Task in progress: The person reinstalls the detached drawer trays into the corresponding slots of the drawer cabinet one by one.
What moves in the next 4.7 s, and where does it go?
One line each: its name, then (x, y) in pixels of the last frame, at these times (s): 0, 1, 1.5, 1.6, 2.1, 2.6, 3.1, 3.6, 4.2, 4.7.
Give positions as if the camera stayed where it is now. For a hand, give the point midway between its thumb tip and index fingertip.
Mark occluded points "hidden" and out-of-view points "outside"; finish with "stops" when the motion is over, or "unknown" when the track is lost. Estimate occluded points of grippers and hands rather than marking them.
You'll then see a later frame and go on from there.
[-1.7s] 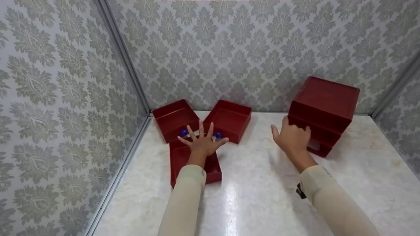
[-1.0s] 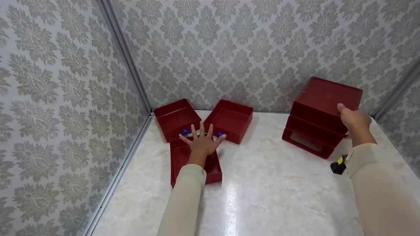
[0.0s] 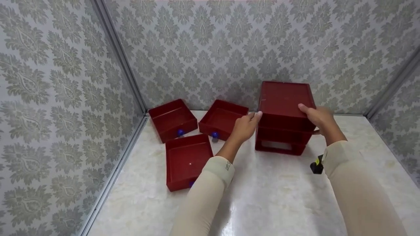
red drawer tray with blue knob: (223, 119) (223, 119) (223, 119) (225, 121) (225, 120) (222, 121) (221, 113) (224, 118) (234, 152) (263, 190)
left hand: (253, 112) (256, 113) (214, 131) (211, 131) (215, 130) (214, 128) (219, 122) (224, 129) (233, 166) (262, 210)

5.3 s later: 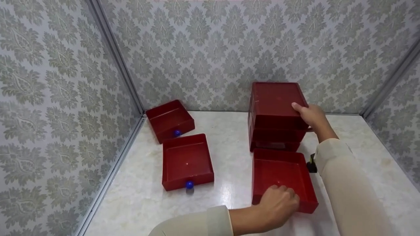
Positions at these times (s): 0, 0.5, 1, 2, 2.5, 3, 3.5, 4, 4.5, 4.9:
red drawer tray with blue knob: (282, 180) (281, 171) (276, 162) (278, 161) (277, 157) (275, 149) (274, 146) stops
left hand: (287, 203) (284, 189) (277, 175) (273, 186) (271, 179) (268, 168) (265, 167) (261, 173) (246, 179) (219, 174)

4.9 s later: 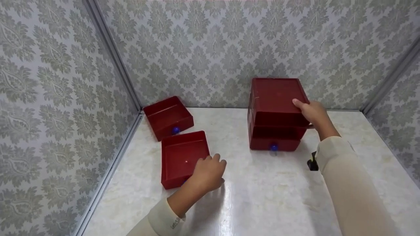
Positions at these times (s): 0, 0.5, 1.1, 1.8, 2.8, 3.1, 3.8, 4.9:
red drawer tray with blue knob: (186, 159) (187, 159) (187, 159) (187, 158) (202, 159) (217, 160) (256, 172) (284, 165)
left hand: (219, 172) (188, 178) (187, 178) (188, 176) (203, 179) (217, 181) (253, 198) (283, 189)

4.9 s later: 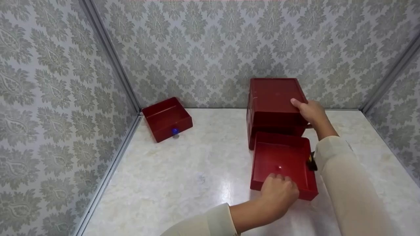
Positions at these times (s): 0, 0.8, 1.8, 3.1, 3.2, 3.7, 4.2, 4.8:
red drawer tray with blue knob: (283, 165) (284, 158) (282, 152) (280, 152) (281, 150) (280, 143) (277, 138) (277, 133)
left hand: (281, 190) (284, 182) (285, 169) (272, 186) (272, 183) (268, 171) (264, 161) (262, 156)

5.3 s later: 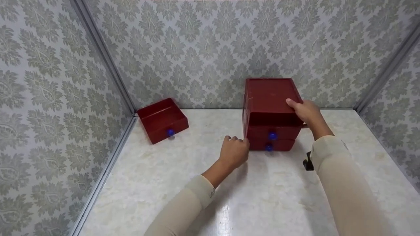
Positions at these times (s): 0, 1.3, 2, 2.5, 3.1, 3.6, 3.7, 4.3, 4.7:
red drawer tray with blue knob: (163, 120) (162, 119) (167, 122) (181, 125) (196, 131) (214, 142) (216, 145) (228, 160) (245, 168)
left hand: (240, 144) (159, 132) (159, 134) (173, 137) (186, 144) (199, 157) (201, 161) (210, 179) (224, 188)

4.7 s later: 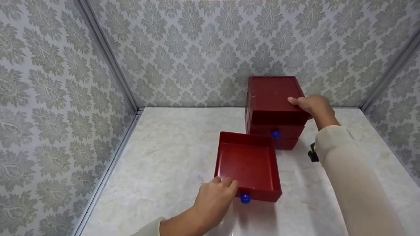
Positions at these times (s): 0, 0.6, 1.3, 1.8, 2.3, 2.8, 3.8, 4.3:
red drawer tray with blue knob: (247, 167) (278, 159) (284, 150) (284, 148) (283, 145) (284, 142) (282, 137) (283, 132)
left hand: (226, 186) (252, 181) (261, 172) (262, 172) (262, 165) (261, 162) (259, 149) (264, 134)

